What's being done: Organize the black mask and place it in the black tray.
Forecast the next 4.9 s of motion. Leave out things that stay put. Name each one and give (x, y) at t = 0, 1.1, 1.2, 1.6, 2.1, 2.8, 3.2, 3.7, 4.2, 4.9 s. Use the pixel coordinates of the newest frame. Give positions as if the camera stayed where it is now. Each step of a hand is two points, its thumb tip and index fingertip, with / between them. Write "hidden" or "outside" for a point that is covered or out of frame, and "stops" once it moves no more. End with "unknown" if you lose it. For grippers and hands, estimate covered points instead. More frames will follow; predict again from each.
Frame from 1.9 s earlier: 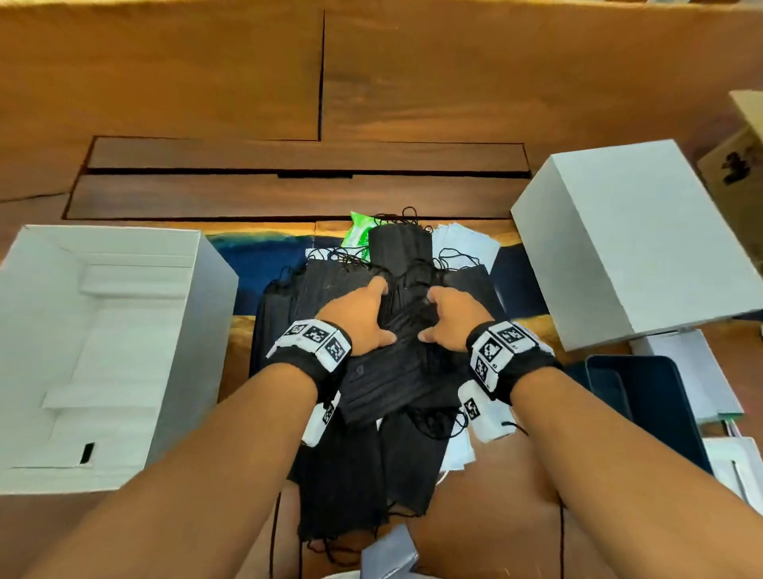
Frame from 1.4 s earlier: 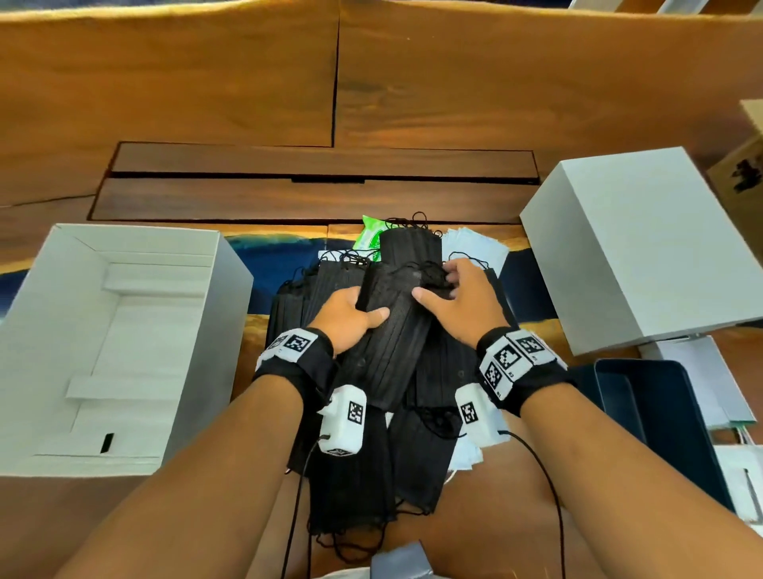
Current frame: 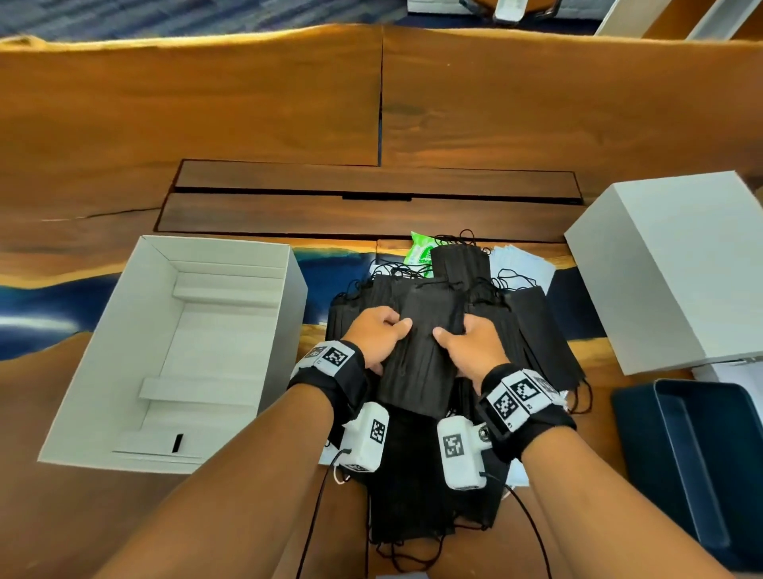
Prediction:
stack of black masks: (424, 349) (416, 337) (416, 339) (430, 349) (422, 338) (426, 321) (504, 348) (658, 420) (702, 472) (690, 441)
left hand: (408, 318)/(401, 324) (403, 305)/(403, 302) (408, 304)/(403, 300) (392, 311)/(392, 319) (383, 327)/(365, 307) (418, 298)/(414, 301) (487, 319)/(484, 328) (628, 396)/(633, 402) (686, 433)/(678, 418) (649, 405)/(654, 390)
right hand: (434, 327)/(430, 325) (423, 309)/(421, 306) (417, 312)/(415, 305) (437, 329)/(433, 317) (433, 323)/(426, 309) (434, 300)/(442, 293) (514, 330)/(505, 318) (671, 389)/(661, 385) (727, 461)/(717, 449) (710, 383)/(710, 392)

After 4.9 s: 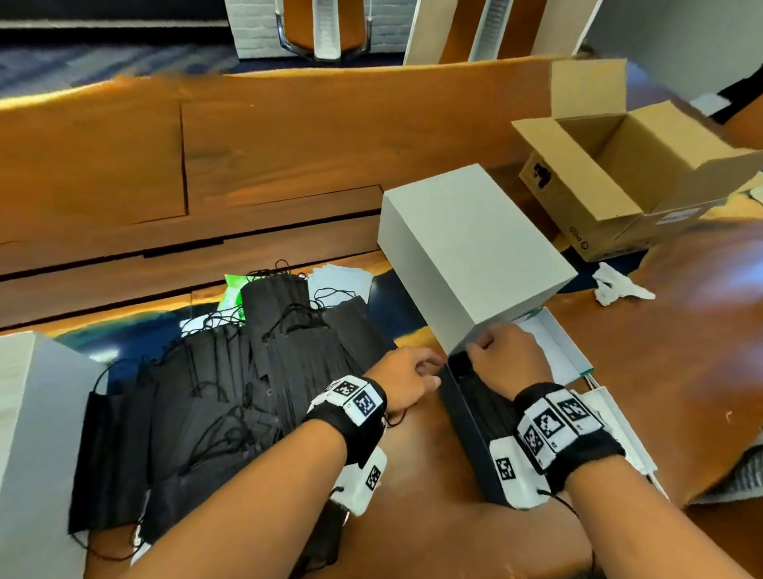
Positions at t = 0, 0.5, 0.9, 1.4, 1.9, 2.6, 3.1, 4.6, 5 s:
stack of black masks: (278, 308) (278, 308) (281, 325) (270, 353) (282, 332) (279, 344) (267, 350) (251, 358) (256, 351)
left hand: (440, 379)/(446, 364) (229, 377)/(234, 368) (223, 382)/(227, 373) (248, 323)/(262, 326) (256, 320)/(249, 317) (246, 332)/(261, 314) (244, 309)/(252, 312) (203, 298)/(225, 307) (218, 312)/(222, 307)
right hand: (476, 345)/(479, 352) (259, 377)/(268, 361) (286, 386)/(310, 351) (253, 330)/(254, 317) (281, 312)/(281, 312) (261, 319)/(266, 313) (246, 320)/(258, 321) (230, 329)/(255, 323) (223, 341)/(224, 320)

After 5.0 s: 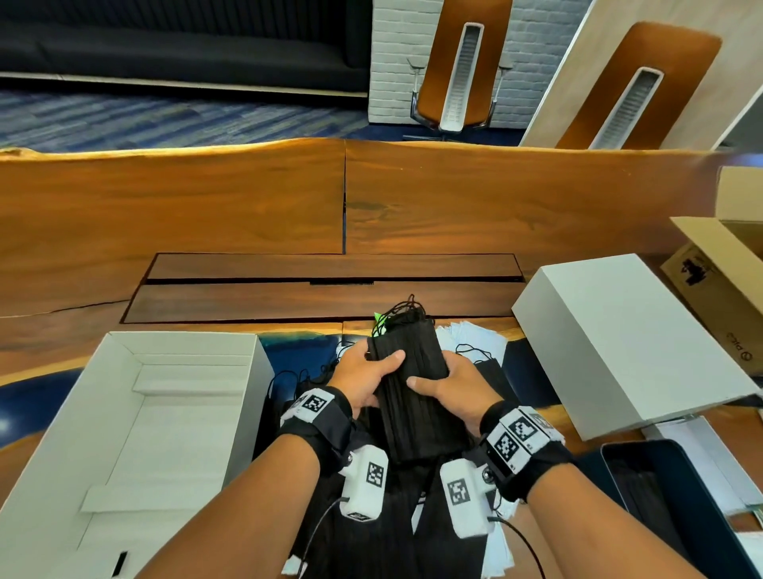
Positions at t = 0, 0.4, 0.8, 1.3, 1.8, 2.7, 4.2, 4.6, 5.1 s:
stack of black masks: (415, 392) (404, 396) (384, 393) (377, 402) (383, 383) (424, 387) (658, 537) (652, 508) (652, 508)
left hand: (403, 351)/(402, 346) (394, 354)/(401, 347) (369, 352)/(378, 354) (363, 366)/(370, 357) (361, 330)/(383, 341) (404, 348)/(413, 346) (635, 494)/(623, 486) (633, 493)/(631, 485) (451, 413)/(453, 412)
right hand: (407, 378)/(408, 359) (419, 352)/(402, 359) (451, 368)/(467, 331) (446, 358)/(461, 300) (391, 375)/(396, 358) (437, 367)/(431, 361) (685, 531)/(674, 519) (670, 475)/(671, 480) (489, 403)/(498, 411)

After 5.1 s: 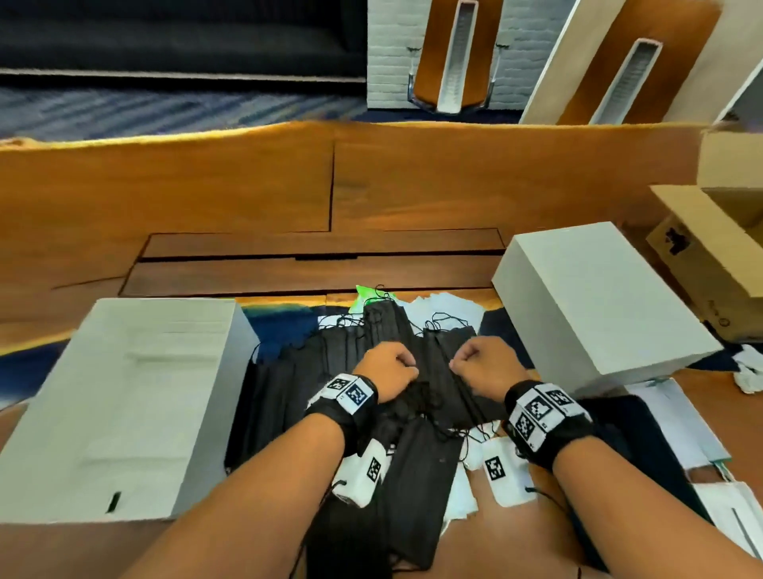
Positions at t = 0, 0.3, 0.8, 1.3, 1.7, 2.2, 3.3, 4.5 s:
stack of black masks: (387, 328) (388, 343) (354, 340) (365, 348) (396, 362) (375, 331) (362, 348) (386, 376)
left hand: (417, 371)/(419, 369) (348, 365)/(347, 361) (348, 346)/(345, 340) (345, 330)/(357, 333) (367, 356)/(365, 350) (365, 310)/(372, 314) (351, 312)/(363, 324) (383, 347)/(384, 349)
right hand: (453, 361)/(460, 366) (383, 354)/(404, 345) (349, 361)/(352, 360) (373, 342)/(368, 343) (397, 367)/(411, 360) (384, 321)/(375, 315) (355, 331)/(350, 311) (462, 370)/(473, 359)

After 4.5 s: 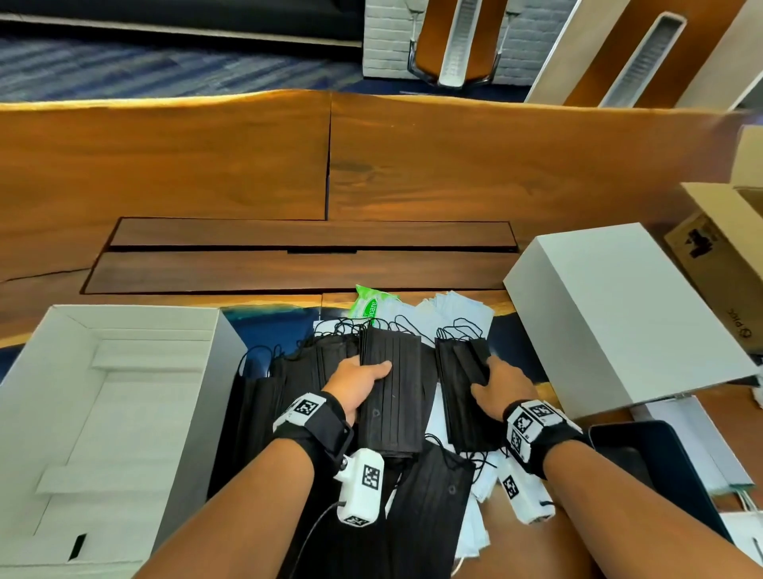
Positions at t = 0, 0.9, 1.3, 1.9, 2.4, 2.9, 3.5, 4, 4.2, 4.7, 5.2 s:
stack of black masks: (391, 392) (391, 391) (393, 380) (387, 383) (389, 390) (389, 385) (394, 393) (382, 375) (406, 377) (430, 413) (421, 410)
black face mask: (470, 392) (485, 338) (403, 369) hidden hidden hidden hidden hidden hidden hidden hidden
black face mask: (463, 400) (463, 400) (456, 405) (450, 409) (467, 396) (450, 367) hidden hidden hidden hidden hidden
left hand: (390, 363)/(390, 364) (381, 378)/(390, 364) (384, 340)/(402, 344) (383, 359)/(384, 352) (388, 365)/(391, 361) (381, 365)/(386, 356) (392, 354)/(396, 355) (369, 351)/(368, 340) (380, 359)/(382, 346) (400, 377)/(388, 367) (416, 365)/(417, 361)
right hand: (474, 387)/(486, 374) (501, 365)/(499, 362) (404, 349)/(416, 352) (442, 357)/(446, 357) (463, 388)/(491, 377) (466, 336)/(460, 333) (412, 361)/(408, 359) (417, 403)/(413, 391) (432, 389)/(435, 370) (457, 396)/(470, 376) (439, 428)/(446, 407)

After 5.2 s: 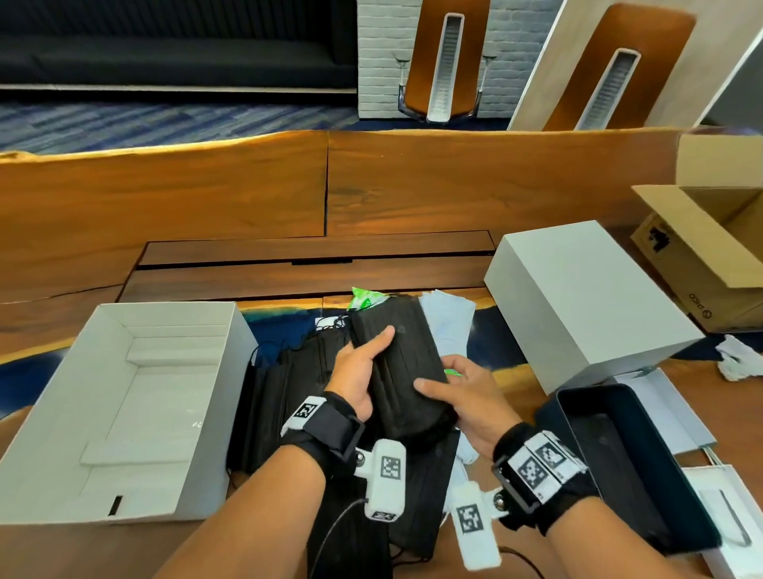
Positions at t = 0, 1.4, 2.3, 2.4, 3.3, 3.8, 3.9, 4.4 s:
stack of black masks: (403, 368) (502, 391) (624, 469) (619, 471) (612, 463) stops
black face mask: (424, 501) (424, 501) (424, 501) (424, 501) (424, 501) (423, 466) (422, 452) (345, 506)
thin bunch of black masks: hidden hidden hidden hidden (356, 514) (356, 514) (354, 510) (343, 504)
left hand: (397, 331)/(400, 333) (483, 365)/(487, 365) (601, 438)/(595, 457) (598, 438)/(593, 458) (390, 409)/(395, 408) (328, 435)/(332, 423) (328, 447)/(325, 433) (331, 432)/(336, 418)
right hand: (417, 380)/(425, 366) (507, 375)/(503, 361) (646, 459)/(629, 447) (636, 459)/(615, 447) (428, 440)/(433, 416) (429, 415)/(426, 406) (420, 406)/(418, 403) (347, 454)/(352, 431)

